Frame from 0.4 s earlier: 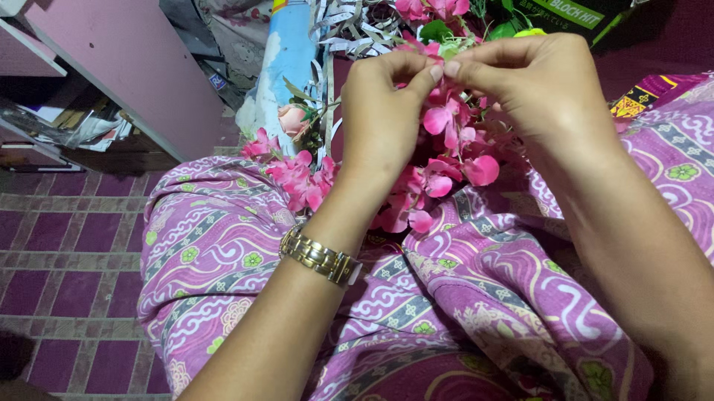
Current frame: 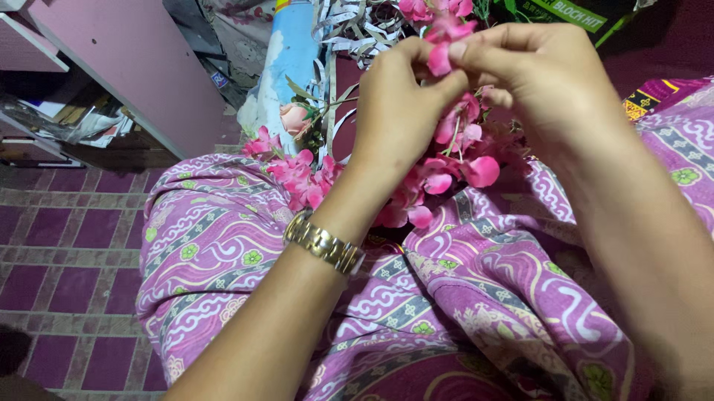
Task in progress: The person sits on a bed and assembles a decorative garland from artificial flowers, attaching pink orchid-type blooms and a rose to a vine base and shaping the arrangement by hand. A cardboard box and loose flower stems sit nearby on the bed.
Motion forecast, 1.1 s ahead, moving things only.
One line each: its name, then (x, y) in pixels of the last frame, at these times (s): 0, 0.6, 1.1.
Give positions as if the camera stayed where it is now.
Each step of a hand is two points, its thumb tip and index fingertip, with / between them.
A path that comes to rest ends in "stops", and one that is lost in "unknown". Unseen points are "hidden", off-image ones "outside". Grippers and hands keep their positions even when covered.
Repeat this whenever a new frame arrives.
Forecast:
pink artificial orchid flower strand: (452, 150) (434, 122) (425, 128)
left hand: (459, 74)/(440, 67) (448, 40)/(446, 53) (435, 71)/(443, 74)
right hand: (462, 52)/(461, 54) (473, 38)/(471, 30) (460, 66)/(456, 51)

